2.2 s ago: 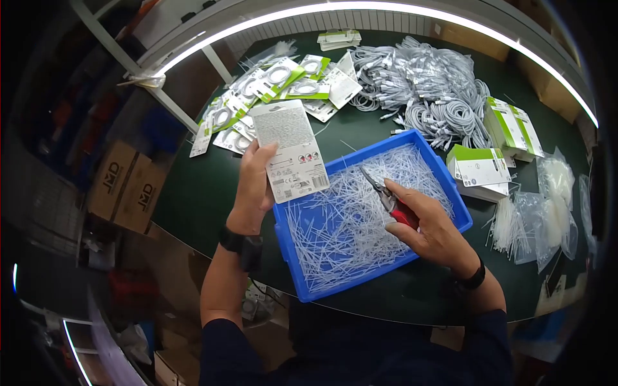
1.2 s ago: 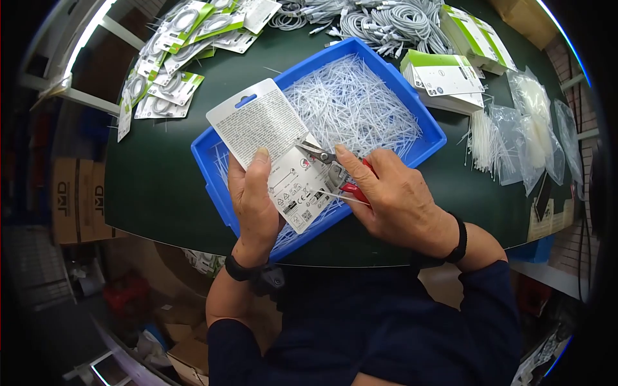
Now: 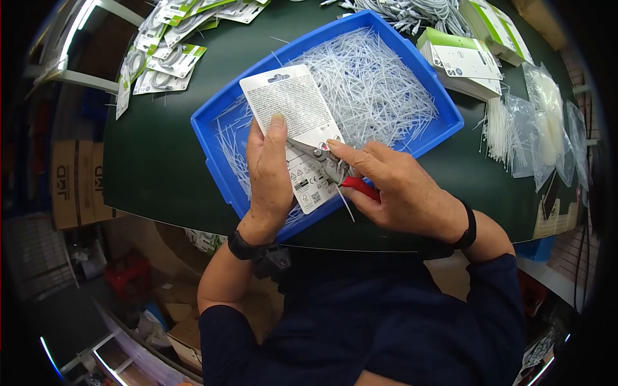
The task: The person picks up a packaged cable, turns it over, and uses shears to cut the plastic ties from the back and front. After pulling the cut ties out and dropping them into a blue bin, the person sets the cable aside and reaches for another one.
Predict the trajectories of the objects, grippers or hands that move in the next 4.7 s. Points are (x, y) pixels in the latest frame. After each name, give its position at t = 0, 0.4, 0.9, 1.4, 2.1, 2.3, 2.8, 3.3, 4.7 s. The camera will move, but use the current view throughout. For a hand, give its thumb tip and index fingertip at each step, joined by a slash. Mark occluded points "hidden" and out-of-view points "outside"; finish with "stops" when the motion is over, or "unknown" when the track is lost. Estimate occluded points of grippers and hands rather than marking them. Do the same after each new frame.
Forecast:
red-handled shears: (335, 170) (364, 167) (349, 178) (356, 187) (405, 127) (321, 137) (294, 178) (301, 168) (342, 171)
USB cable on green-white card: (295, 138) (276, 129) (277, 130) (288, 133) (224, 68) (162, 157) (168, 161) (179, 160) (224, 181)
left hand: (276, 115)/(289, 102) (245, 111)/(265, 95) (241, 117)/(261, 99) (257, 117)/(273, 102) (182, 82)/(213, 73) (141, 102)/(172, 121) (150, 89)/(179, 143) (166, 89)/(199, 145) (225, 97)/(235, 154)
right hand: (351, 193)/(331, 146) (381, 194)/(361, 145) (371, 203)/(347, 154) (372, 213)/(355, 166) (403, 176)/(406, 93) (349, 186)/(317, 100) (320, 196)/(288, 150) (342, 178)/(297, 145) (312, 200)/(310, 168)

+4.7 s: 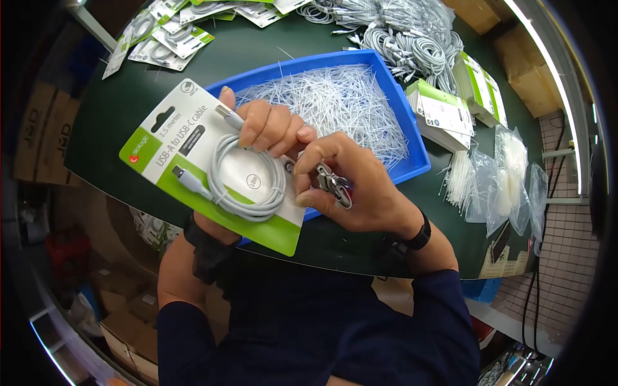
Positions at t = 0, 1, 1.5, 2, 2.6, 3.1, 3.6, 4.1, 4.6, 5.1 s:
red-handled shears: (331, 182) (358, 118) (358, 117) (362, 110) (340, 121) (352, 146) (337, 151) (343, 171) (327, 178) (345, 178)
USB cable on green-white card: (183, 39) (183, 39) (183, 39) (183, 57) (157, 58) (278, 117) (287, 123) (304, 137) (299, 138) (281, 124)
left hand: (242, 87)/(240, 142) (81, 188)/(92, 191) (162, 54)/(174, 34) (164, 64)/(174, 45) (127, 31)/(140, 19) (256, 96)/(274, 85) (272, 102)/(284, 86) (294, 107)/(310, 101) (287, 108)/(305, 102) (257, 94)/(283, 85)
right hand: (295, 204)/(305, 174) (342, 144)/(331, 107) (347, 142)/(335, 100) (361, 115)/(341, 88) (342, 141)/(327, 102) (353, 181)/(357, 124) (341, 181)/(348, 131) (344, 202)/(351, 154) (334, 208)/(333, 158) (350, 210)/(348, 163)

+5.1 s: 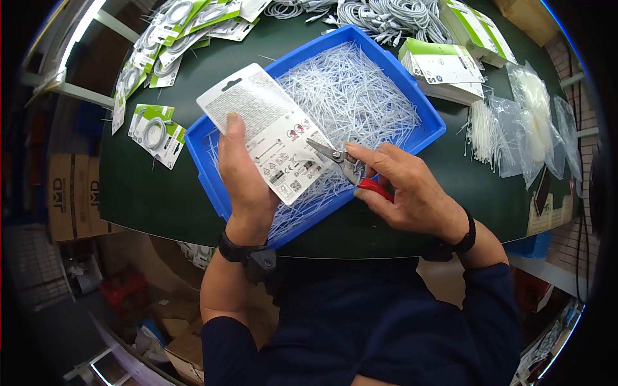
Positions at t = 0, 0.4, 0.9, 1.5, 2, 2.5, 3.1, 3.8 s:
red-handled shears: (349, 167) (343, 179) (341, 180) (356, 198) (360, 140) (291, 200) (299, 199) (310, 157)
USB cable on green-white card: (267, 133) (268, 132) (269, 135) (299, 137) (196, 146) (167, 179) (178, 200) (228, 180)
left hand: (234, 114)/(261, 95) (227, 116)/(256, 96) (230, 120)/(259, 101) (279, 115)/(288, 101) (164, 97)/(198, 110) (145, 109)/(176, 157) (127, 131)/(194, 171) (180, 133)/(246, 158)
right hand: (364, 197)/(346, 151) (363, 203)/(344, 158) (357, 205)/(339, 158) (367, 222)/(358, 178) (372, 178)/(355, 106) (320, 221)/(284, 177) (332, 215)/(289, 177) (301, 208)/(287, 154)

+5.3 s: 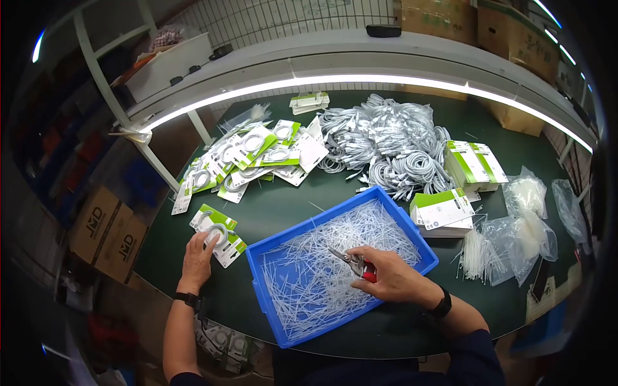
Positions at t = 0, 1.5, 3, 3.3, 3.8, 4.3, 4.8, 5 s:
red-handled shears: (356, 265) (362, 266) (355, 288) (358, 287) (360, 295) (358, 295) (385, 270) (350, 283)
USB cable on green-white card: (220, 238) (318, 248) (337, 266) (335, 265) (321, 259) (322, 261) (312, 231) (276, 266)
left hand: (206, 251)/(214, 237) (304, 246)/(310, 229) (324, 253)/(336, 246) (319, 251)/(329, 242) (297, 246)/(311, 235) (299, 248)/(315, 238) (291, 226)/(304, 223) (267, 223)/(286, 250)
right hand: (353, 285)/(349, 254) (366, 287)/(363, 249) (362, 304)/(354, 274) (365, 304)/(356, 275) (369, 311)/(359, 281) (365, 313)/(357, 283) (384, 292)/(383, 252) (362, 301)/(353, 263)

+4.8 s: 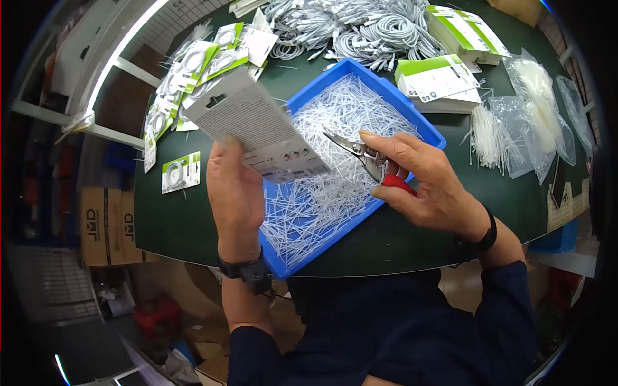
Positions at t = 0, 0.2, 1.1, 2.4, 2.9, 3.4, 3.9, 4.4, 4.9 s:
red-handled shears: (373, 163) (327, 190) (324, 209) (350, 185) (350, 164) (344, 142) (332, 168) (344, 164) (349, 172)
USB cable on green-white card: (257, 130) (222, 192) (238, 202) (171, 273) hidden hidden hidden hidden hidden
USB cable on green-white card: (181, 173) (181, 173) (181, 173) (181, 173) (181, 173) (179, 159) (218, 151) (284, 154) (289, 160)
left hand: (228, 133)/(248, 124) (201, 141)/(227, 168) (226, 149)/(242, 184) (142, 251)/(166, 264) (160, 238)/(151, 229) (177, 179)/(175, 160) (189, 155)/(203, 142) (261, 156)/(267, 136) (274, 161)/(277, 138)
right hand: (379, 195)/(363, 137) (351, 212)/(322, 161) (352, 218)/(319, 190) (358, 200)/(339, 176) (354, 188)/(330, 146) (356, 174)/(341, 129) (348, 191)/(326, 142) (360, 191)/(342, 142) (363, 197)/(349, 150)

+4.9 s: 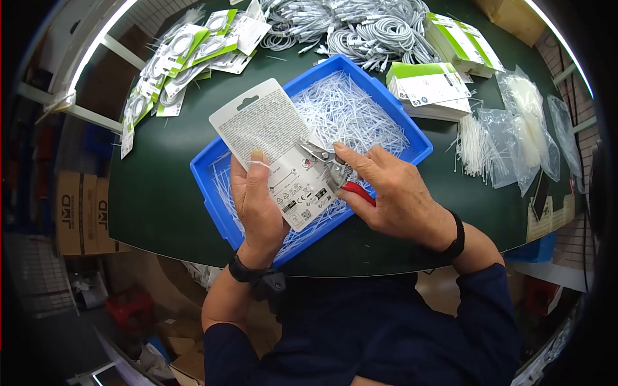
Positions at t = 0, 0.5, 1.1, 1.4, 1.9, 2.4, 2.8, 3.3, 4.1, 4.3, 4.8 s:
red-handled shears: (335, 171) (328, 196) (331, 189) (333, 199) (327, 199) (352, 178) (343, 124) (293, 213) (289, 211) (290, 208) (299, 188)
USB cable on green-white card: (273, 154) (288, 161) (274, 157) (258, 155) (259, 158) (252, 131) (193, 121) (185, 187) (197, 208) (198, 209) (237, 211)
left hand: (258, 154)/(262, 130) (269, 155)/(277, 133) (248, 152)/(260, 131) (227, 152)/(242, 129) (225, 156)/(246, 132) (246, 152)/(239, 128) (175, 134)/(192, 125) (180, 129)/(201, 168) (153, 159)/(191, 185) (153, 166)/(188, 187) (191, 159)/(232, 187)
right hand: (347, 197)/(337, 148) (344, 220)/(324, 173) (342, 217)/(325, 172) (349, 221)/(329, 178) (342, 221)/(322, 180) (362, 207)/(347, 156) (345, 171)/(336, 90) (319, 234)/(283, 188) (314, 230)/(281, 190) (317, 225)/(283, 186) (303, 218)/(288, 169)

